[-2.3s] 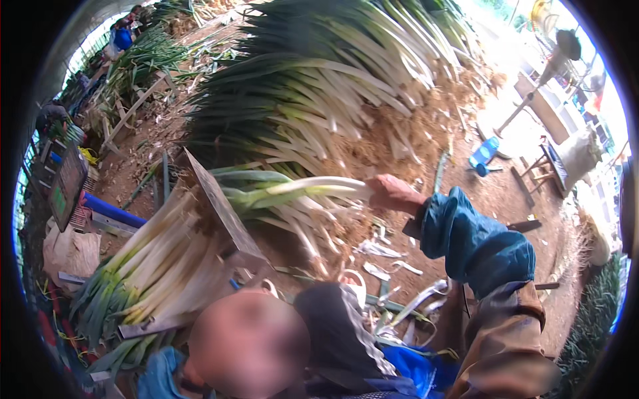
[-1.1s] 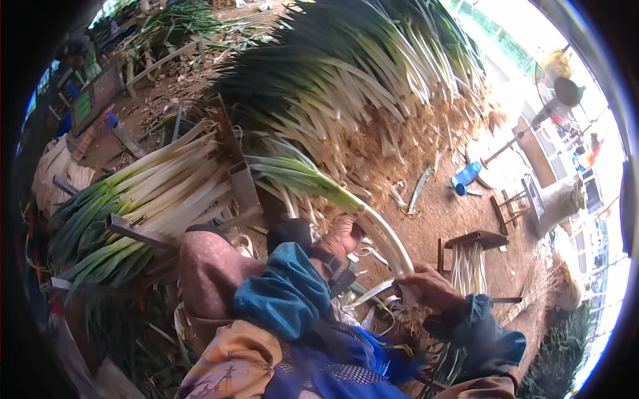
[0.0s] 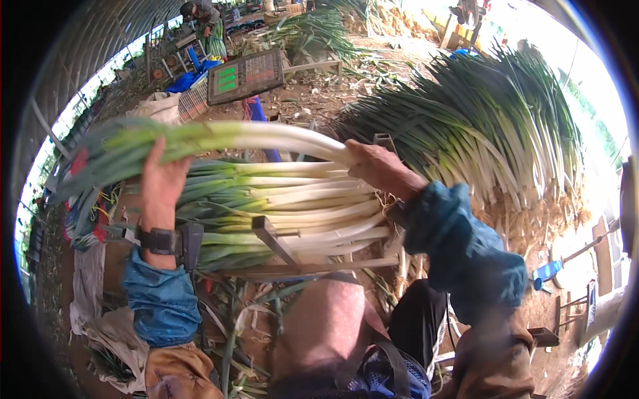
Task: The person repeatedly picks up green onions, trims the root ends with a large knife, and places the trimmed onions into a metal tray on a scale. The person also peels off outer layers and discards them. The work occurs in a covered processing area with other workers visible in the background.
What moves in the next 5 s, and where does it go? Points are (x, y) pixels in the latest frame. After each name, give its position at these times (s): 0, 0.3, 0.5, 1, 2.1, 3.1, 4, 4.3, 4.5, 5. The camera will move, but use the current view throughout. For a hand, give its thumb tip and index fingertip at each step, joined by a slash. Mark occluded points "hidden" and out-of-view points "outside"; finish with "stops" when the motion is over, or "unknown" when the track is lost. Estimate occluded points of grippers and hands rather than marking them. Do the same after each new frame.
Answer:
small bunch of green onions: (225, 136) (265, 171) (275, 172) (275, 174) hidden hidden hidden hidden hidden hidden
thin green onion: hidden hidden hidden hidden hidden (421, 219) (467, 251) (478, 273) (476, 282) (464, 292)
left hand: (160, 140)/(172, 131) (239, 185)/(231, 172) (270, 180)/(259, 163) (277, 181)/(264, 184) (326, 299)/(331, 284) (364, 290)/(368, 280) (442, 303)/(462, 280) (486, 314)/(490, 307) (483, 315)/(485, 314) (469, 329)/(470, 327)
right hand: (353, 170)/(350, 156) (361, 175)/(362, 175) (358, 177)/(360, 173) (351, 179)/(354, 182) (420, 247)/(426, 241) (437, 246)/(439, 245) (497, 309)/(500, 308) (512, 339)/(515, 337) (505, 349)/(509, 348) (484, 364)/(484, 365)

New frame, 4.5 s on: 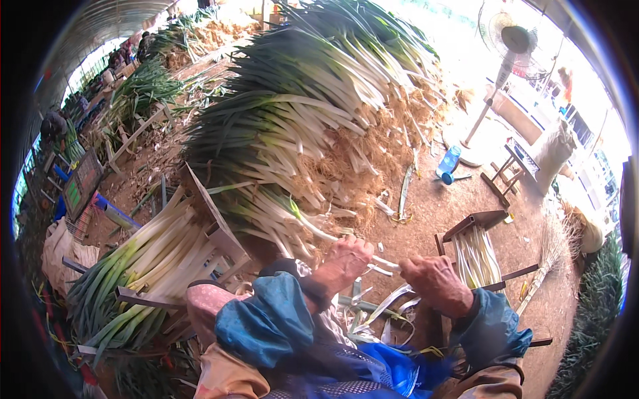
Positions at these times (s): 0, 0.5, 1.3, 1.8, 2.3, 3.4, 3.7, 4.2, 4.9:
thin green onion: (319, 232) (324, 246) (336, 243) (431, 241) (445, 227) (564, 222) (611, 227) (494, 273) (486, 282)
left hand: (361, 255)/(362, 252) (361, 273)/(361, 272) (393, 261)/(390, 260) (413, 276)/(410, 244) (434, 243)/(433, 232) (312, 199)/(309, 200) (334, 208)/(331, 205) (208, 245)/(207, 240) (196, 250)/(197, 244)
right hand: (406, 275)/(409, 271) (406, 296)/(407, 296) (375, 285)/(379, 261) (456, 233)/(448, 221) (452, 226)/(440, 220) unknown

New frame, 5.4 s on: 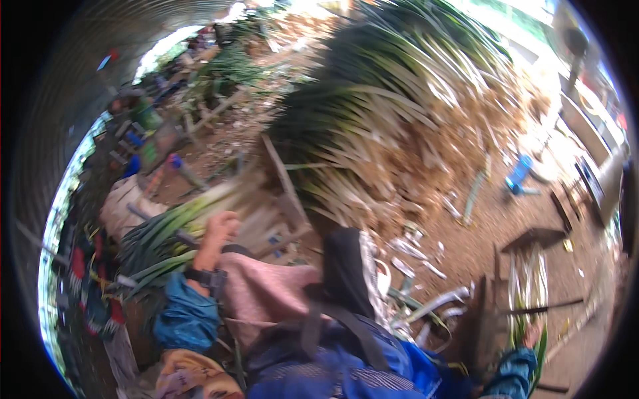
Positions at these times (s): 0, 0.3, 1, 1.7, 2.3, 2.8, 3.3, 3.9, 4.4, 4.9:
bunch of thick green onions: hidden hidden hidden (336, 195) (339, 194) (336, 186) (331, 204) (332, 216) (336, 207) (341, 215)
left hand: (237, 221)/(236, 216) (232, 237)/(229, 228) (223, 264)/(218, 253) (218, 265)/(220, 259) (228, 270)/(227, 261) (232, 272)/(228, 261) (356, 224)/(358, 227) (372, 236)/(376, 239) stops
right hand: (524, 310)/(526, 313) (438, 279)/(442, 279) (444, 271)/(448, 266) (352, 210)/(359, 195) (359, 211)/(363, 201) (361, 214)/(366, 202) (376, 239)/(377, 230) (367, 244)/(365, 252) (397, 241)/(387, 243) (393, 251)/(388, 251)

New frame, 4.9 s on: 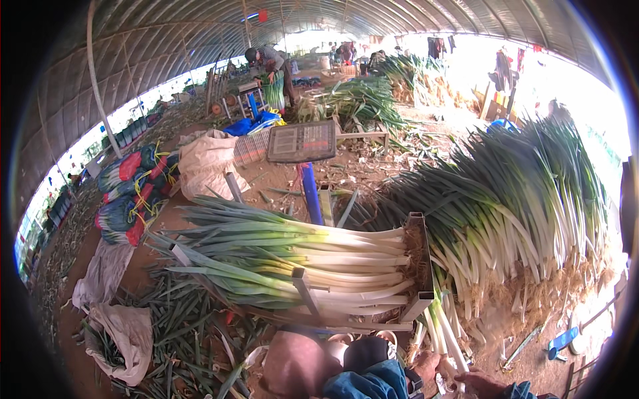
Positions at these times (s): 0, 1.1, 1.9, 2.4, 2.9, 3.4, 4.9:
bunch of thick green onions: (440, 327) (430, 331) (430, 331) (431, 333) (429, 333) (428, 333) (429, 339)
left hand: (443, 357)/(445, 358) (449, 358)/(448, 360) (448, 359)/(448, 358) (451, 362)/(450, 361) (448, 363)/(447, 362) (447, 361)/(445, 361) (449, 381)/(449, 382)
right hand: (464, 379)/(457, 376) (464, 387)/(459, 384) (497, 382)/(499, 379) (464, 383)/(465, 374) (451, 381)/(448, 376) (447, 380)/(444, 377) (447, 374)/(442, 369)

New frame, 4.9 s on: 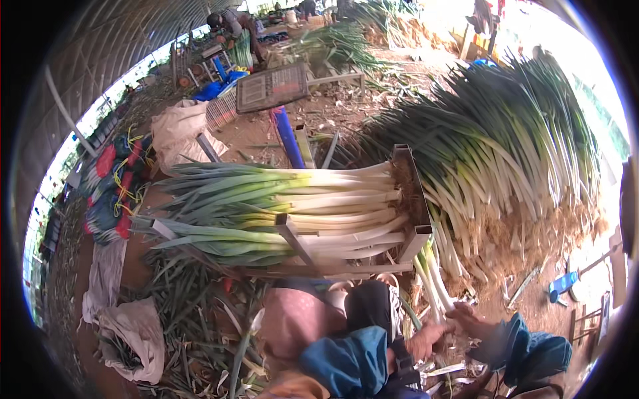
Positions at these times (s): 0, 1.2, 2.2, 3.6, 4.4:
bunch of thick green onions: (431, 279) (457, 301) (233, 140) (301, 203) (316, 203)
left hand: (457, 324)/(457, 325) (459, 294)/(463, 292) (97, 128)/(111, 117) (283, 228)/(287, 220) (297, 199)/(290, 197)
right hand: (454, 316)/(448, 311) outside/(473, 376) (379, 202)/(351, 170) (346, 211)/(348, 197) (374, 199)/(374, 199)

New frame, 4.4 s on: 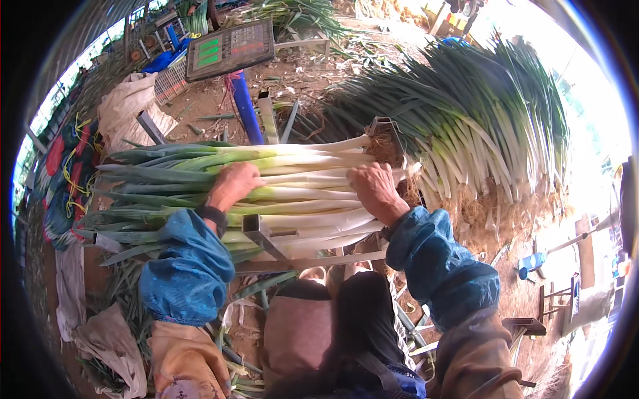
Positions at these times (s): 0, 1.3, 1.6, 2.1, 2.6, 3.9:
bunch of thick green onions: (280, 183) (255, 191) stops
withered onion leaf piece: hidden hidden (138, 221) (78, 230) hidden hidden
left hand: (260, 182)/(251, 180) (151, 227)/(136, 223) (150, 218)/(144, 225) (64, 221)/(62, 228) (66, 303)/(66, 309) (244, 185)/(238, 178)
right hand: (353, 181)/(353, 180) (288, 198)/(288, 170) (289, 197)/(289, 170) (289, 197)/(289, 170) (289, 197)/(290, 169) (278, 201)/(285, 173)

